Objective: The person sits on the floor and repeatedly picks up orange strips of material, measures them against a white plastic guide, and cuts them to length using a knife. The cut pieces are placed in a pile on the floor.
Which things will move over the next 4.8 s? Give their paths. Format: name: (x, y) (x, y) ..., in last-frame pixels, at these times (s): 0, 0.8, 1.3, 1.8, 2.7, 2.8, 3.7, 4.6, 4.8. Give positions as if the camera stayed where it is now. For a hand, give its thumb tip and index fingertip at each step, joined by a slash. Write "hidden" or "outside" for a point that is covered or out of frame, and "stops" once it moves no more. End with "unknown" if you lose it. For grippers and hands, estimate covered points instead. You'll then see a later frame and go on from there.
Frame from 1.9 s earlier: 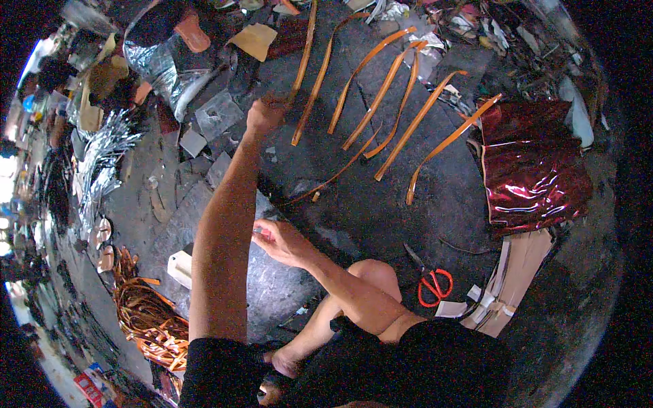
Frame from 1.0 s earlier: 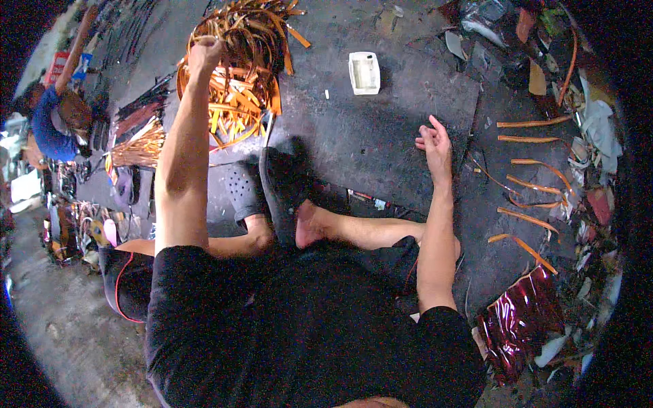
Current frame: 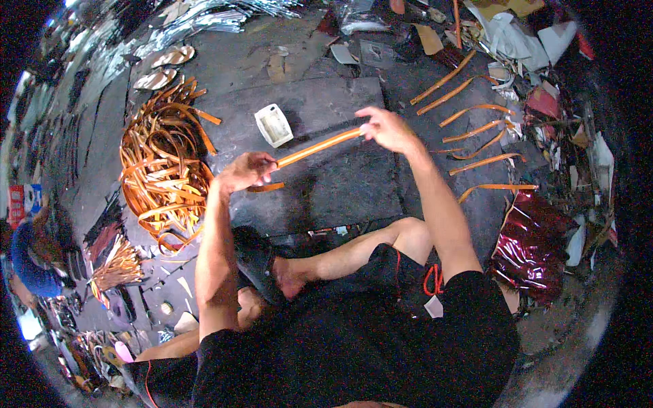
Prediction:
orange strip: (298, 156) (297, 155) (308, 150) (301, 156) (310, 152) (301, 155) (318, 145) (440, 53) (439, 72)
left hand: (274, 168)/(277, 170) (281, 169)/(286, 160) (276, 171)/(283, 161) (268, 175)/(270, 172) (268, 171)/(268, 170) (249, 176)/(250, 177) (272, 175)/(277, 165) (433, 59)/(430, 61) (399, 76)/(393, 73)
right hand: (364, 129)/(359, 118) (275, 145)/(284, 129) (378, 137)/(377, 118) (293, 171)/(292, 151) (312, 171)/(311, 148) (292, 183)/(287, 158) (317, 189)/(311, 172) (360, 144)/(361, 135) (357, 145)/(358, 136)

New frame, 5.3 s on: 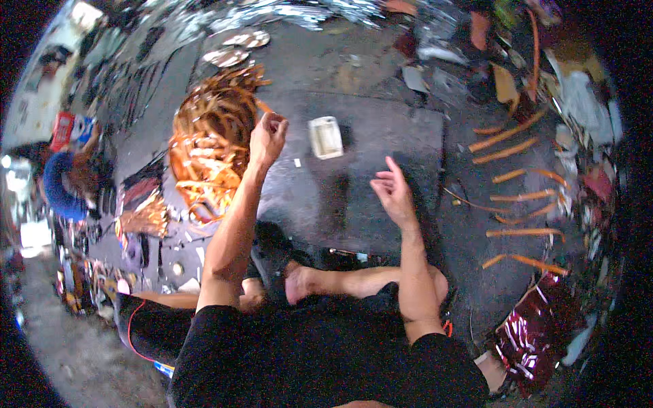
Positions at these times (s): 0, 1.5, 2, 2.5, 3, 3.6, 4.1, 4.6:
orange strip: hidden (337, 181) (335, 175) (337, 176) (337, 175) (343, 178) (353, 172) (333, 177)
left hand: (286, 121)/(279, 121) (332, 186)/(333, 188) (323, 182)/(326, 178) (322, 182)/(327, 176) (310, 182)/(313, 179) (331, 184)/(334, 179) (318, 182)/(317, 178) (278, 172)/(278, 168)
right hand: (374, 183)/(389, 158) (373, 179)/(369, 162) (321, 164)/(332, 136) (360, 154)/(367, 147) (376, 188)/(380, 165) (348, 158)/(340, 153) (358, 191)/(363, 166) (281, 210)/(273, 189)

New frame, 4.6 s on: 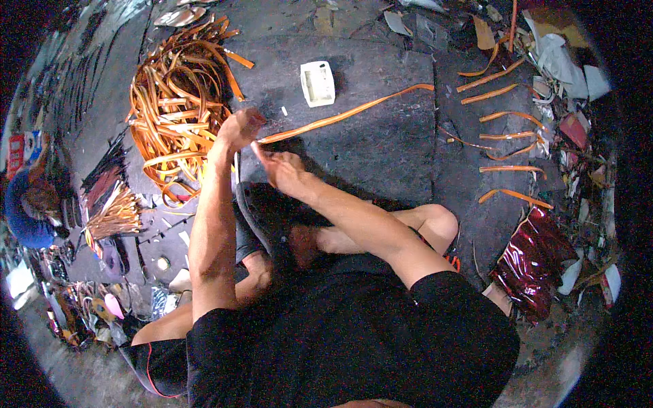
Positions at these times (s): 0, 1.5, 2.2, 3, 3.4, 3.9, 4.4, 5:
orange strip: (321, 123) (470, 58) stops
orange strip: hidden hidden hidden (116, 82) (283, 124) (339, 121) (327, 123) (341, 115)
left hand: (261, 124)/(259, 120) (442, 49)/(437, 46) (200, 76)/(197, 74) (102, 84)/(105, 89) (270, 117)/(258, 120) (315, 131)/(311, 135) (315, 129)/(316, 125) (308, 127)/(309, 124)
right hand: (268, 166)/(257, 145) (405, 118)/(406, 109) (379, 122)/(390, 98) (384, 117)/(386, 100) (301, 121)/(295, 84) (412, 98)/(417, 81) (312, 105)/(324, 80) (418, 116)/(420, 95)

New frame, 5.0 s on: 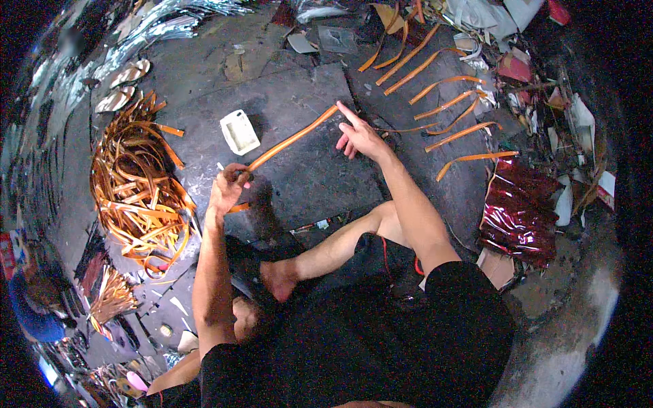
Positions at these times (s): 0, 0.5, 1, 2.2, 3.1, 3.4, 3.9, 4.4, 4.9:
orange strip: (273, 152) (264, 163) (263, 163) (285, 142) outside (363, 32) stops
orange strip: hidden hidden hidden hidden hidden hidden hidden (91, 203) (264, 158)
left hand: (245, 175)/(247, 170) (234, 188)/(236, 188) (246, 176)/(250, 175) (237, 188)/(238, 181) outside (329, 62)/(323, 61) (148, 157)/(148, 158) (91, 204)/(92, 214) (268, 168)/(260, 161)
right hand: (342, 126)/(340, 105) (256, 187)/(251, 166) (266, 140)/(263, 128) (287, 179)/(278, 163) (355, 117)/(355, 109) (352, 116)/(354, 109) (309, 144)/(316, 115) (308, 142)/(311, 118) (283, 257)/(256, 236)

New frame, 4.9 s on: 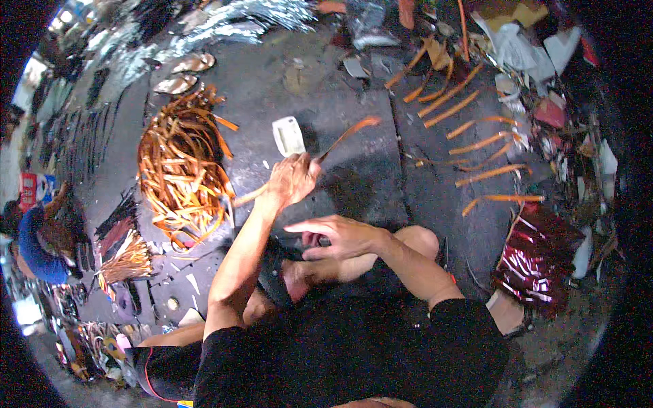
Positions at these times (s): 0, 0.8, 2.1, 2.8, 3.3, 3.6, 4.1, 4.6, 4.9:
orange strip: (311, 163) (298, 171) (319, 161) (304, 168) (308, 155) (325, 147) (335, 146) (320, 153) (340, 146)
left hand: (314, 172)/(308, 165) (274, 178)/(269, 180) (295, 181)/(304, 170) (290, 181)/(293, 177) (310, 164)/(310, 159) (316, 162)/(317, 157) (303, 165)/(301, 160) (291, 169)/(292, 162) (293, 174)/(293, 168)
right hand: (309, 251)/(291, 226) (323, 171)/(309, 163) (387, 142)/(388, 127) (308, 156)/(311, 130) (301, 138)/(300, 128) (324, 131)/(326, 113) (349, 162)/(346, 141) (277, 215)/(270, 206) (366, 160)/(358, 156)

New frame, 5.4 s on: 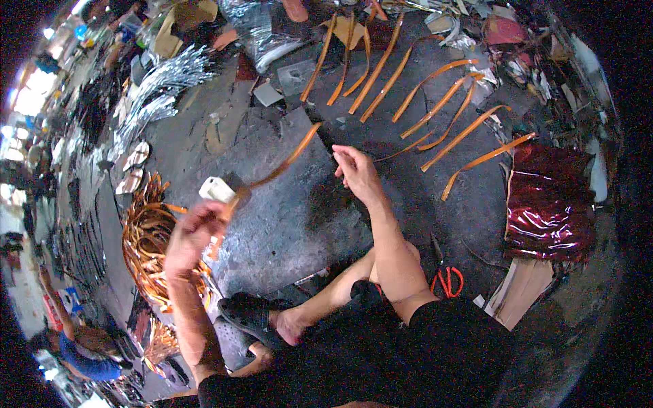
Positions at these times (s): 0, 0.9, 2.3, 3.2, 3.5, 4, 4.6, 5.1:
orange strip: (260, 183) (301, 52) (286, 74) stops
left hand: (217, 227)/(222, 213) (274, 85)/(268, 82) (128, 268)/(131, 268) (247, 231)/(247, 230) (244, 238)/(244, 233) (238, 243)/(239, 232) (241, 242)/(242, 237) (255, 230)/(254, 224)
right hand: (336, 155)/(333, 149) (338, 153)/(337, 147) (201, 244)/(186, 215) (253, 186)/(250, 164) (222, 218)/(222, 190) (308, 171)/(308, 152) (264, 242)/(255, 223) (242, 198)/(233, 193)

